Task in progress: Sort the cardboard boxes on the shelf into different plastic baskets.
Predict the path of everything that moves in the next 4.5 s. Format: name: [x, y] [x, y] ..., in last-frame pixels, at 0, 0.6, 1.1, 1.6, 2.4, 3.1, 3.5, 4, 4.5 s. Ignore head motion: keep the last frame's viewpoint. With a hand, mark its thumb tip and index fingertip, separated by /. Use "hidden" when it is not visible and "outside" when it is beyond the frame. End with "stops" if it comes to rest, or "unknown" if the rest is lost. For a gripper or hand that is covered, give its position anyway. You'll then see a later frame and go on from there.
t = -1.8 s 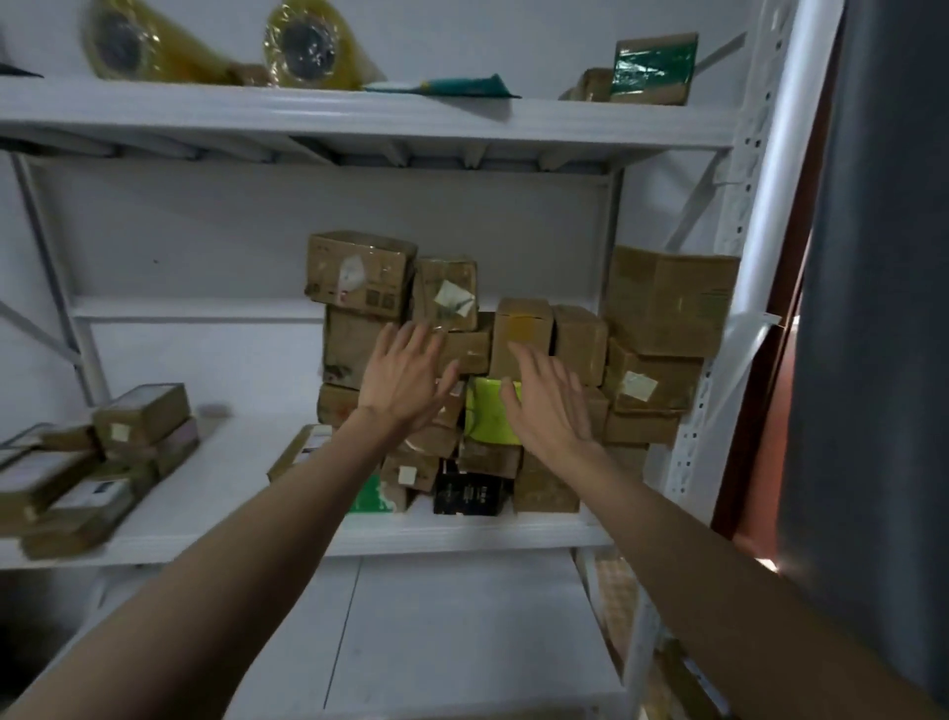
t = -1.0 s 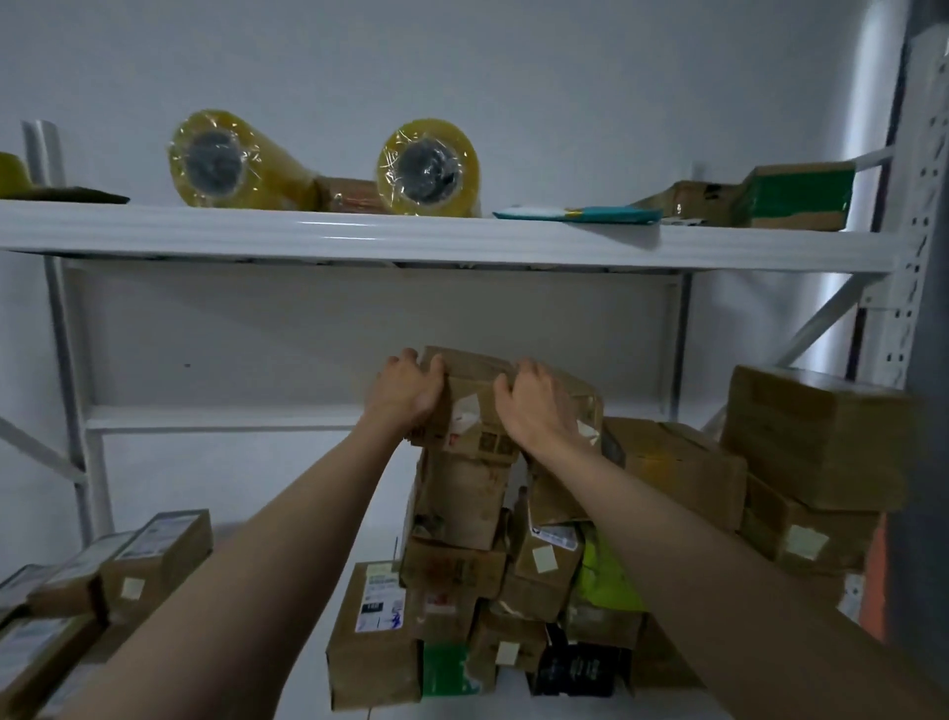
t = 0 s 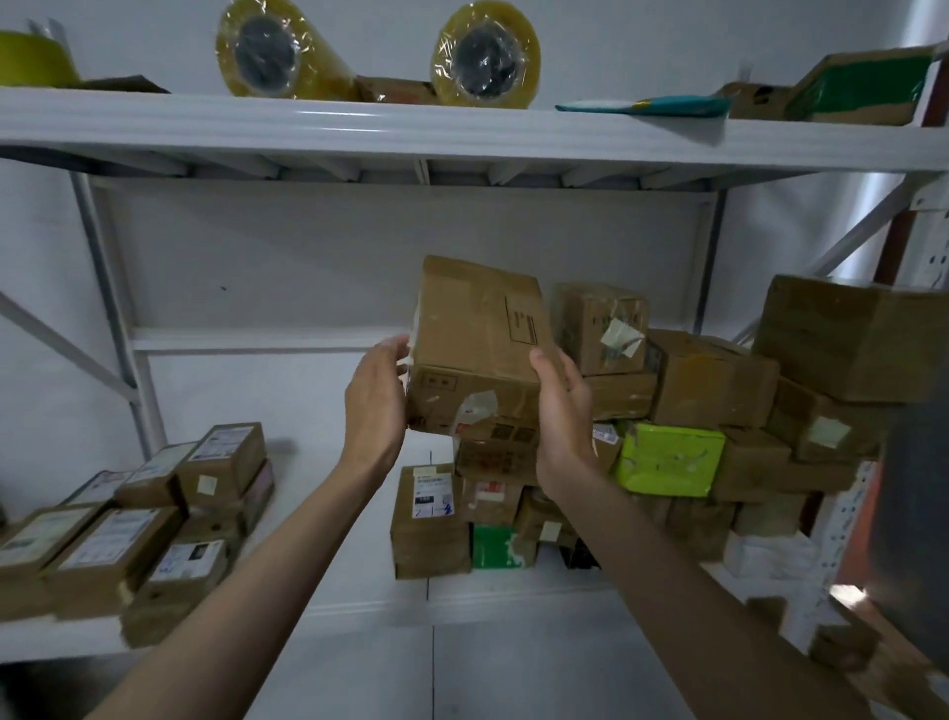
cardboard box with black scribbled label: [477, 350] [529, 338] [753, 403] outside outside outside outside outside outside
left hand: [387, 339]/[422, 334] [478, 345]/[495, 356] [692, 393]/[700, 401] [924, 623]/[945, 637] outside outside outside outside outside
right hand: [533, 354]/[534, 344] [606, 382]/[602, 355] [764, 412]/[731, 393] outside outside outside outside outside outside

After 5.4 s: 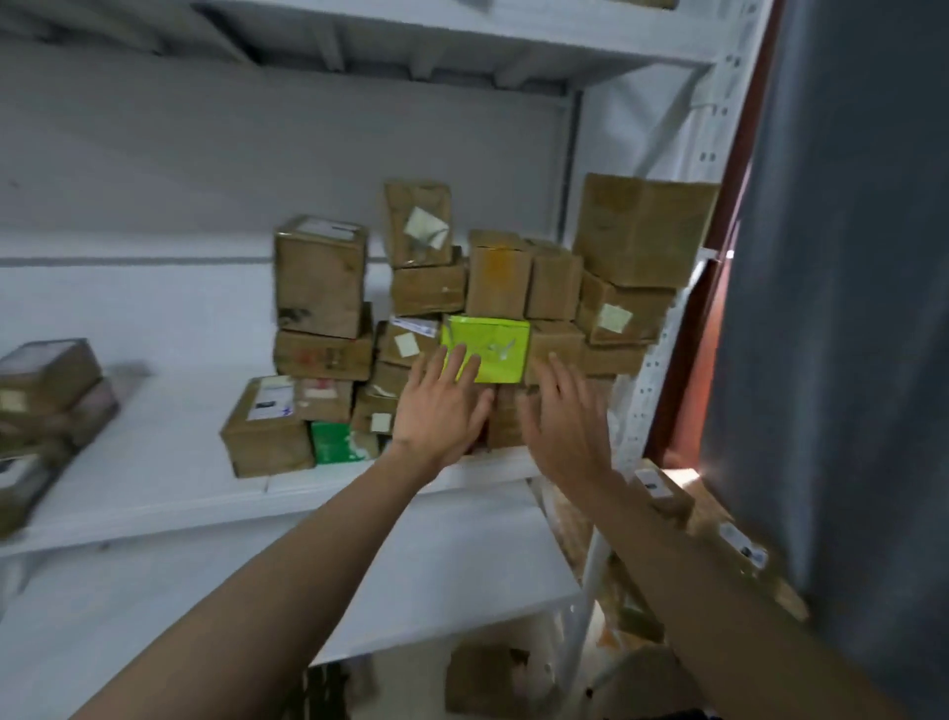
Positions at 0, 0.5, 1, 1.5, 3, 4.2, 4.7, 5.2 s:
cardboard box labelled 220: [320, 276] [320, 276] [329, 275] [327, 266] [153, 452] outside outside outside
left hand: [489, 388]/[471, 356] [338, 282]/[319, 259] [292, 217]/[279, 237] [276, 222]/[292, 246] [58, 494]/[49, 474] outside outside outside
right hand: [525, 398]/[536, 371] [389, 299]/[403, 261] [338, 244]/[361, 229] [339, 236]/[342, 240] [171, 461]/[176, 438] outside outside outside

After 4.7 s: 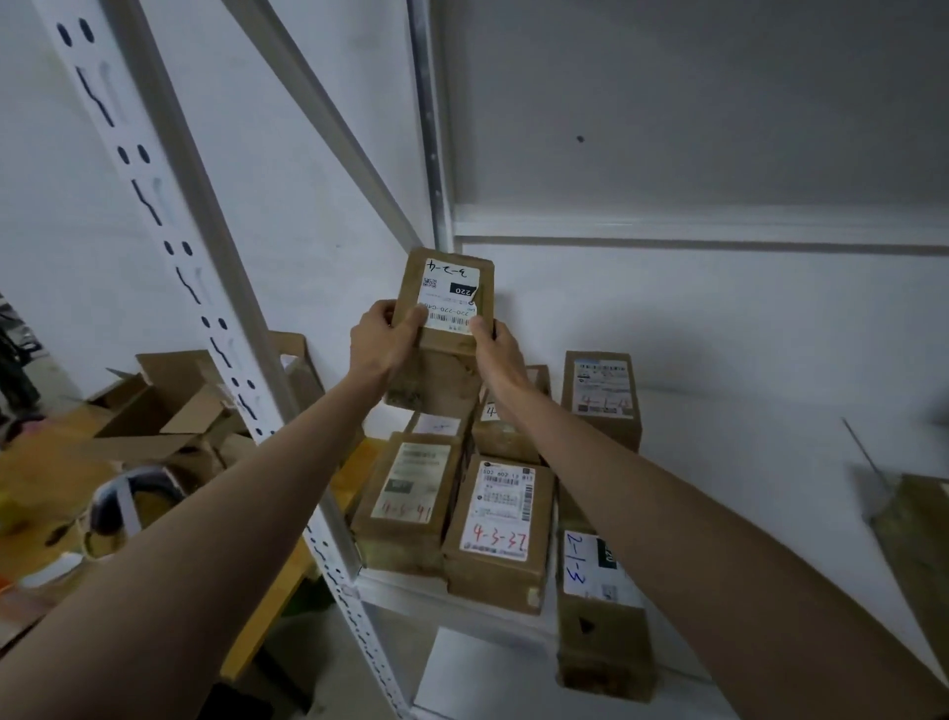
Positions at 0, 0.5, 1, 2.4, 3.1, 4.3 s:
cardboard box labelled 220: [443, 327] [448, 359] [455, 361] hidden hidden hidden
left hand: [419, 301]/[403, 304] [418, 328]/[417, 335] [432, 330]/[422, 343] outside outside outside
right hand: [478, 318]/[469, 330] [462, 335]/[470, 348] [472, 334]/[477, 347] outside outside unknown

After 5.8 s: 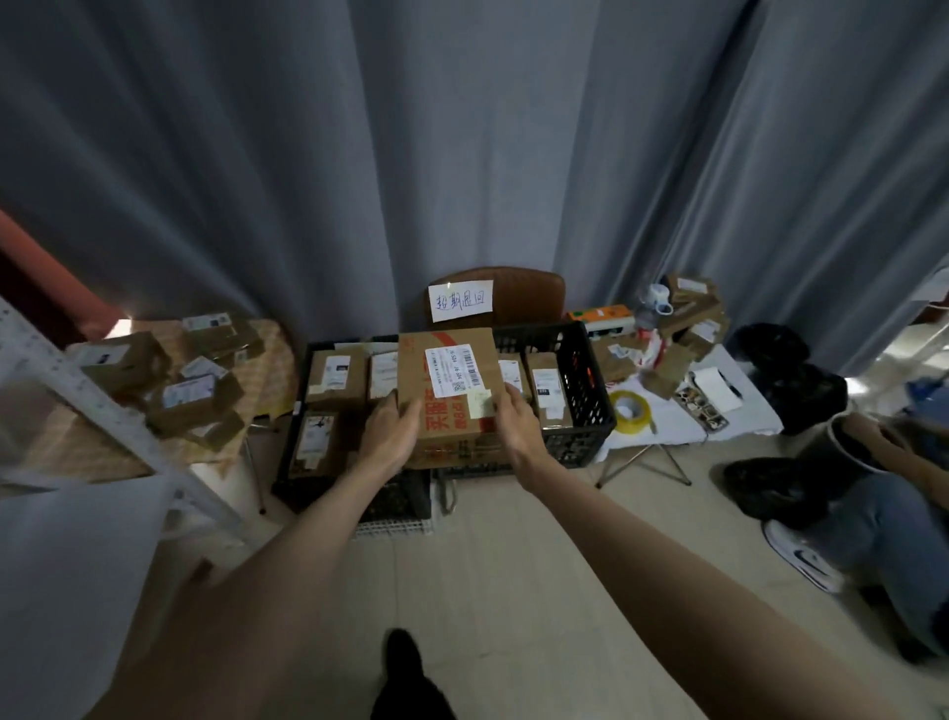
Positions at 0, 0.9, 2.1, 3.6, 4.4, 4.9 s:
flat cardboard box with red print: [451, 392] [488, 346] [460, 330] hidden hidden hidden
left hand: [418, 393]/[417, 393] [471, 349]/[462, 356] [438, 330]/[423, 319] outside unknown
right hand: [501, 387]/[492, 381] [515, 348]/[512, 350] [474, 319]/[477, 314] outside outside outside

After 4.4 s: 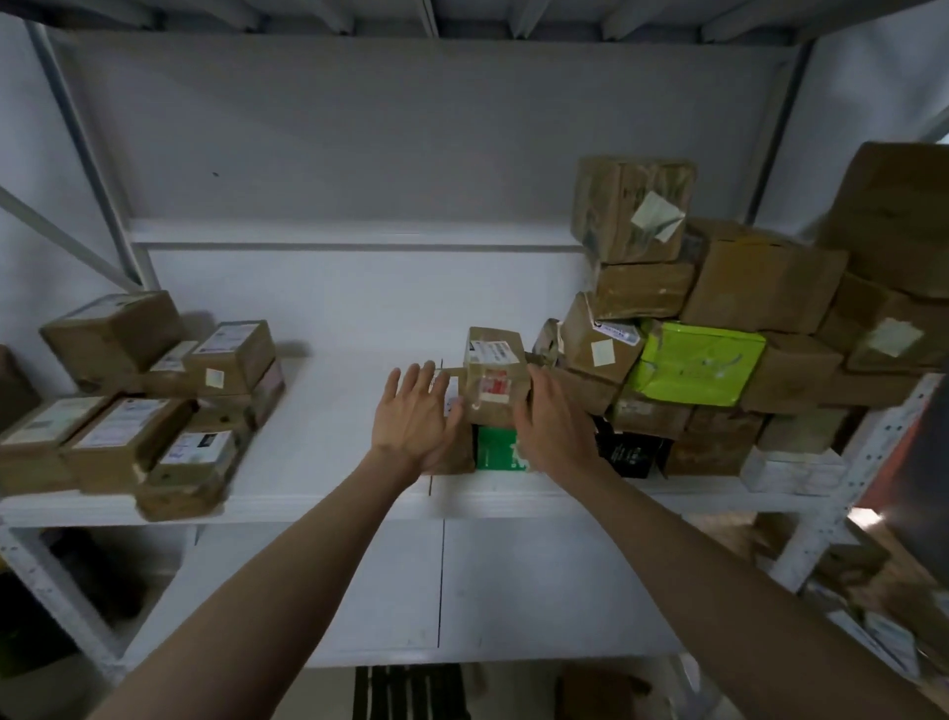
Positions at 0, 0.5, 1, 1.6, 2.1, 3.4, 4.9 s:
small cardboard box with red sticker: [495, 374] [493, 370] [485, 326] [404, 322] [337, 339] [136, 380] [171, 337]
left hand: [460, 397]/[444, 370] [478, 358]/[474, 363] [487, 331]/[474, 319] [392, 322]/[400, 320] [322, 347]/[327, 333] [83, 375]/[100, 370] [159, 315]/[155, 302]
right hand: [519, 393]/[532, 367] [506, 354]/[512, 340] [519, 329]/[518, 321] [414, 323]/[425, 305] [340, 346]/[349, 323] [116, 378]/[134, 358] [183, 303]/[206, 294]

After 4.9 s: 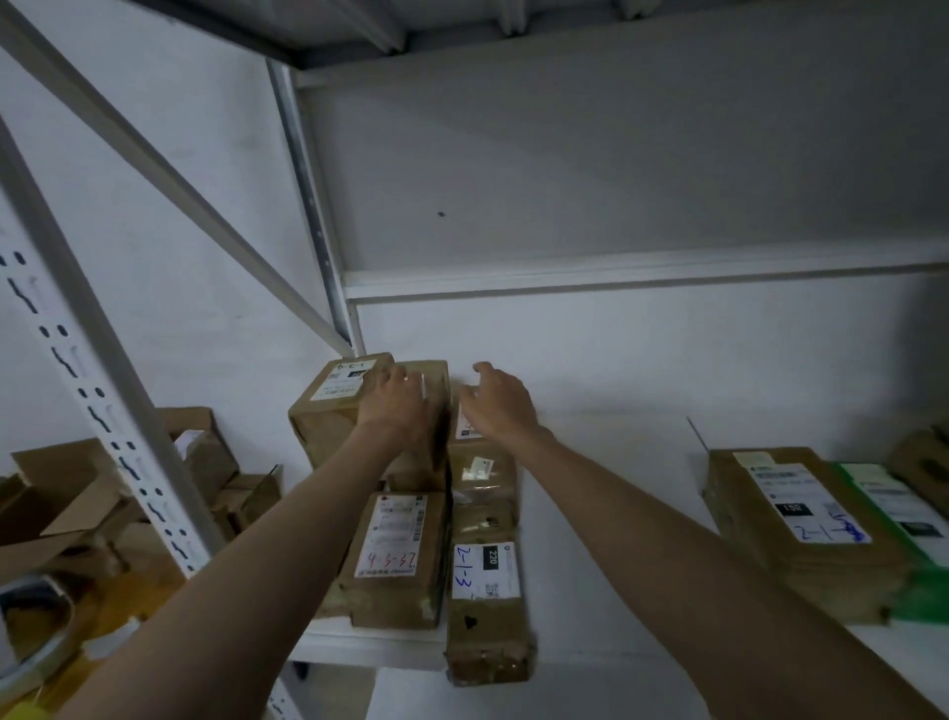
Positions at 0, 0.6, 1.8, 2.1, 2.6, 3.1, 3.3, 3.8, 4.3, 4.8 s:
cardboard box labelled 150, 2-1-5: [801, 527] [801, 527] [769, 534] [783, 533] [841, 577] outside outside hidden hidden hidden
left hand: [431, 398]/[416, 379] [631, 468]/[598, 432] [764, 519]/[672, 508] [770, 531]/[751, 527] [817, 584]/[793, 570] outside outside unknown
right hand: [465, 383]/[478, 367] [690, 476]/[695, 437] [791, 525]/[804, 500] [805, 527]/[797, 519] [878, 606]/[884, 571] outside outside unknown

